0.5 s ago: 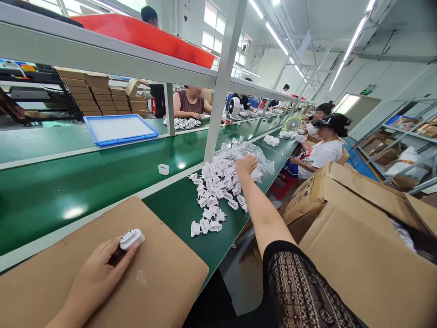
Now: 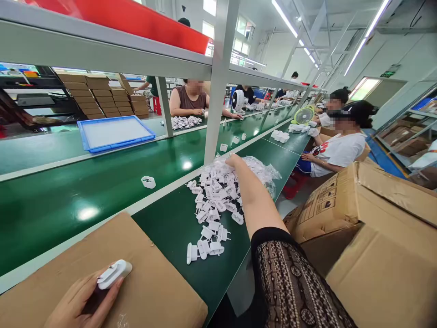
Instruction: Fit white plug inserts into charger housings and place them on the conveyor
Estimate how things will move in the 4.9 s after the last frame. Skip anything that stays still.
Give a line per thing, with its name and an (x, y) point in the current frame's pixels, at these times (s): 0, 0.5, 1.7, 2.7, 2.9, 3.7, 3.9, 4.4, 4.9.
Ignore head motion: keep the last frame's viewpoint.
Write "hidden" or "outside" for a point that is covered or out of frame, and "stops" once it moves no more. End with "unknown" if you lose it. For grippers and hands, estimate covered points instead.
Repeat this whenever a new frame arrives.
white charger with plug insert: (108, 283) (111, 280) hidden outside outside stops
white charger housing: (148, 182) (148, 182) (148, 182) (148, 182) (148, 182) (66, 311) (63, 311) (72, 307) (80, 305)
white plug insert: hidden hidden hidden hidden hidden hidden (166, 196) (99, 267) (91, 285)
clear plastic bag: (245, 160) (236, 156) (240, 179) stops

